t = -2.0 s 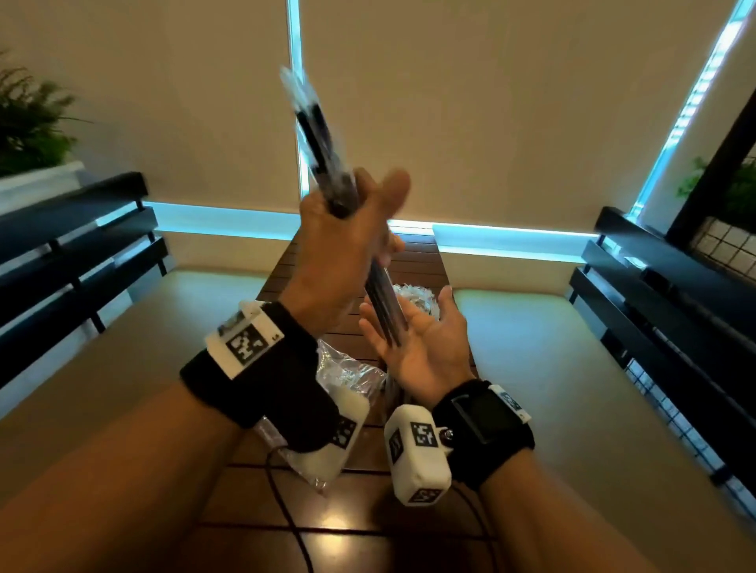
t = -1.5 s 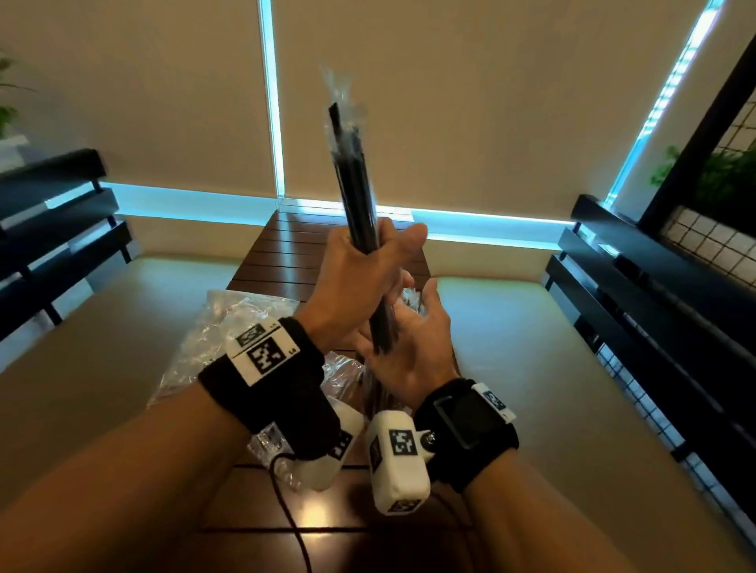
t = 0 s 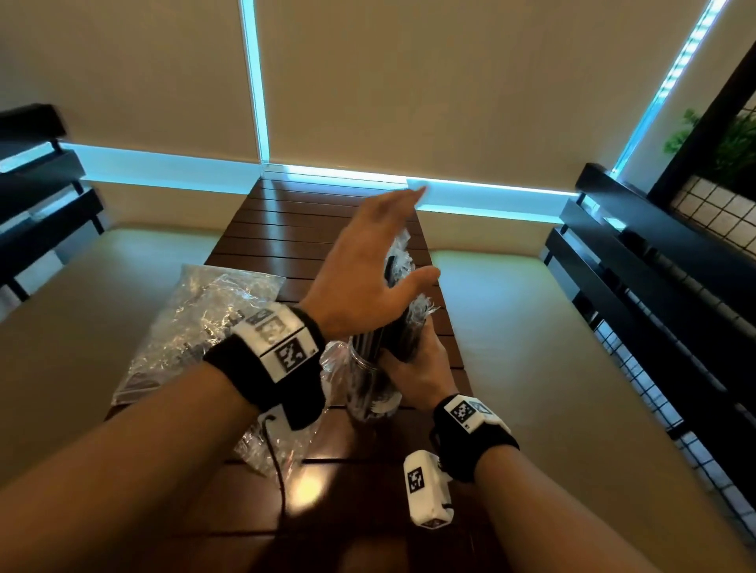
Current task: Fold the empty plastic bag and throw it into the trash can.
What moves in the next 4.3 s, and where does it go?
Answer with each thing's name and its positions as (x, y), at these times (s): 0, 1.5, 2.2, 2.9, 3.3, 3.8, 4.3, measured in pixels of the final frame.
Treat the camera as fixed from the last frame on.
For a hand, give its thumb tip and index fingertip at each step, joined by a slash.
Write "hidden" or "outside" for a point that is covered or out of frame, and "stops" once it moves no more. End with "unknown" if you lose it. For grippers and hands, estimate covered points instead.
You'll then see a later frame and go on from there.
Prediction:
bundle of wrapped black straws: hidden hidden (241, 372) (366, 327) (270, 266) (276, 185) (300, 253)
clear plastic zip bag: (281, 431) (248, 381) (253, 388) (247, 388) (248, 420) stops
left hand: (434, 267)/(418, 192) (205, 401)/(227, 348) (218, 401)/(231, 360) (220, 379)/(231, 357) (288, 178)/(291, 215) (363, 147)/(299, 189) (331, 215)/(313, 235)
right hand: (375, 349)/(400, 320) (257, 412)/(271, 412) (263, 417)/(267, 423) (396, 406)/(427, 422) (276, 346)/(314, 343) (428, 248)/(342, 260) (344, 344)/(431, 282)

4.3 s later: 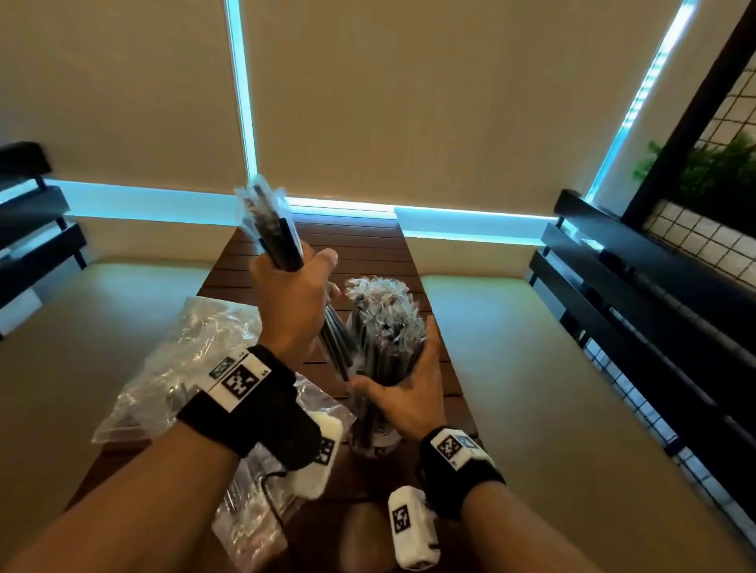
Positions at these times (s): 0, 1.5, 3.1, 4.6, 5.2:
bundle of wrapped black straws: (305, 289) (381, 366) hidden hidden hidden
bundle of wrapped black straws: hidden hidden hidden (272, 282) (288, 290)
clear plastic zip bag: (260, 473) (260, 473) (245, 434) (237, 478) (237, 478)
left hand: (334, 251)/(318, 272) (394, 334)/(393, 309) (201, 467)/(192, 456) (268, 195)/(267, 254) (328, 249)/(303, 281)
right hand: (347, 379)/(430, 312) (375, 379)/(395, 362) (238, 487)/(257, 470) (322, 350)/(338, 366) (389, 343)/(440, 303)

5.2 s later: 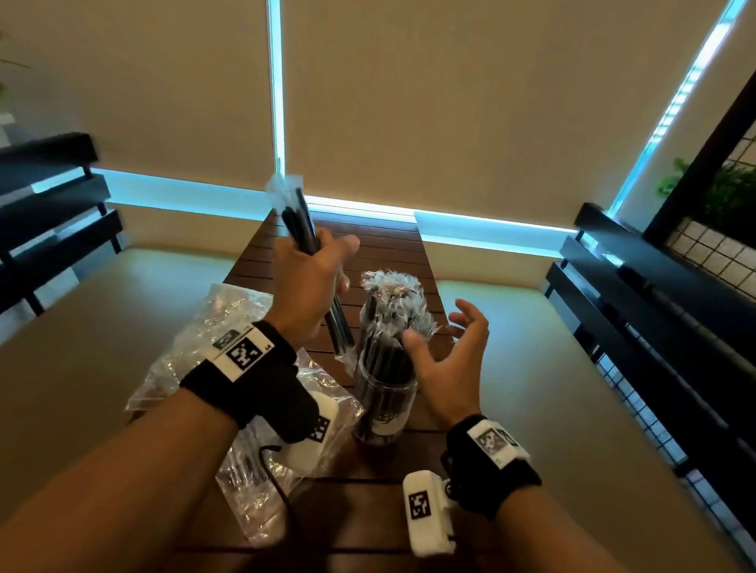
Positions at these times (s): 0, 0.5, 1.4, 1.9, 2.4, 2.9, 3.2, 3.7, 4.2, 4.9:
bundle of wrapped black straws: (317, 274) (347, 291) (376, 346) hidden hidden hidden hidden hidden hidden hidden
bundle of wrapped black straws: hidden hidden hidden hidden (231, 420) (231, 420) (222, 416) (261, 424) (377, 360) (318, 259)
clear plastic zip bag: (266, 443) (266, 443) (266, 443) (266, 443) (265, 422) (258, 408) (256, 405) (258, 416) (266, 414) (257, 442)
left hand: (354, 240)/(331, 266) (375, 272)/(359, 288) (399, 294)/(401, 291) (397, 333)/(386, 280) (200, 416)/(197, 409) (205, 450)/(192, 451) (211, 445)/(205, 438) (212, 449)/(204, 442) (224, 446)/(220, 429) (299, 116)/(287, 191)
right hand: (403, 331)/(453, 299) (373, 364)/(407, 338) (377, 365)/(405, 345) (379, 360)/(429, 328) (302, 462)/(300, 472) (212, 459)/(241, 449) (211, 454)/(237, 431) (259, 462)/(282, 463) (381, 407)/(403, 442) (338, 315)/(350, 337)

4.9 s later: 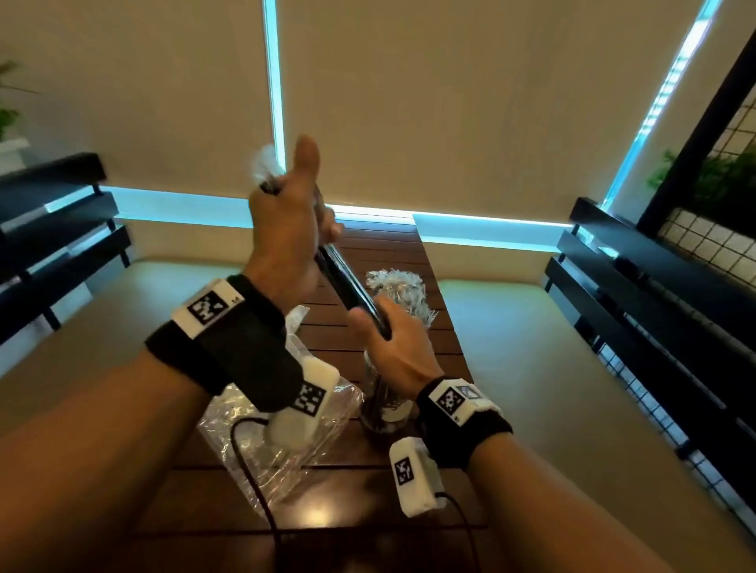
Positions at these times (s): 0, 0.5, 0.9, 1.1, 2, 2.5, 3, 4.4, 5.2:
bundle of wrapped black straws: (328, 260) (359, 191) (330, 240) (340, 274) (389, 331) hidden hidden hidden hidden
clear plastic zip bag: (274, 435) (274, 435) (274, 435) (274, 435) (274, 435) (274, 435) (274, 435) (221, 358) (256, 452)
left hand: (311, 135)/(303, 200) (402, 111)/(378, 151) (341, 165)/(348, 230) (345, 208)/(355, 263) (421, 296)/(399, 306) (416, 315)/(410, 289) (428, 333)/(407, 287) (228, 305)/(215, 288) (264, 531)/(273, 469)
right hand: (350, 308)/(360, 329) (435, 259)/(376, 264) (392, 337)/(456, 293) (362, 367)/(430, 308) (371, 355)/(411, 325) (372, 357)/(410, 330) (372, 359)/(424, 318) (256, 368)/(251, 339) (296, 529)/(278, 467)

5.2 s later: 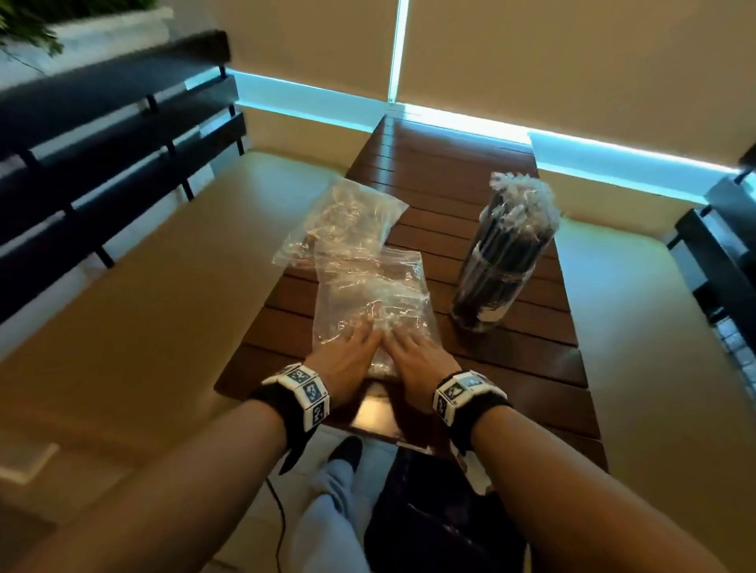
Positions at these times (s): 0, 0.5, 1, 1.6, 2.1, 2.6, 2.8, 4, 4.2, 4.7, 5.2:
clear plastic zip bag: (373, 310) (383, 311) (384, 320) (383, 323) (382, 318) (379, 316) (379, 314) (371, 329) (368, 325) (398, 326) (395, 330)
left hand: (368, 373)/(378, 331) (369, 364)/(359, 370) (353, 355)/(354, 339) (348, 356)/(353, 349) (355, 375)/(357, 364) (361, 330)/(357, 324) (372, 354)/(355, 343) (367, 314)/(324, 296) (362, 315)/(327, 314) (399, 323)/(385, 321) (383, 325)/(381, 318)
right hand: (394, 380)/(383, 331) (405, 369)/(400, 366) (405, 375)/(405, 372) (418, 364)/(411, 353) (401, 349)/(407, 339) (398, 339)/(398, 325) (392, 367)/(400, 356) (397, 356)/(397, 340) (396, 359)/(394, 347) (399, 356)/(386, 349) (406, 343)/(423, 343)

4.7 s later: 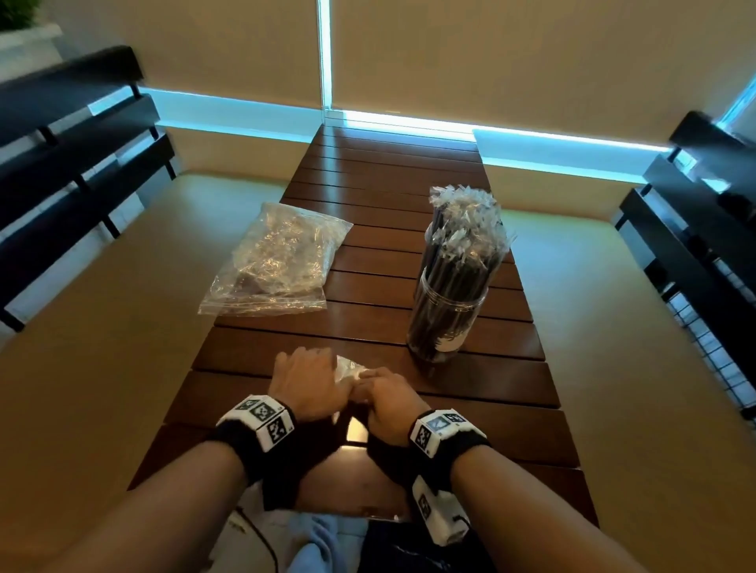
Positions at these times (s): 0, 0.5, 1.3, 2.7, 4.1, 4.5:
clear plastic zip bag: (348, 372) (346, 376) (325, 345) hidden hidden hidden
clear zip bag with wrappers: (279, 262) (279, 262) (275, 259) (300, 350) (312, 356) (324, 362)
left hand: (349, 370)/(334, 368) (331, 373)/(330, 364) (275, 327)/(302, 315) (350, 425)/(350, 365) (301, 427)/(304, 408) (285, 384)/(291, 381)
right hand: (353, 407)/(338, 400) (360, 392)/(380, 384) (322, 345)/(336, 344) (357, 413)/(356, 405) (354, 396)/(352, 362) (304, 440)/(325, 395)

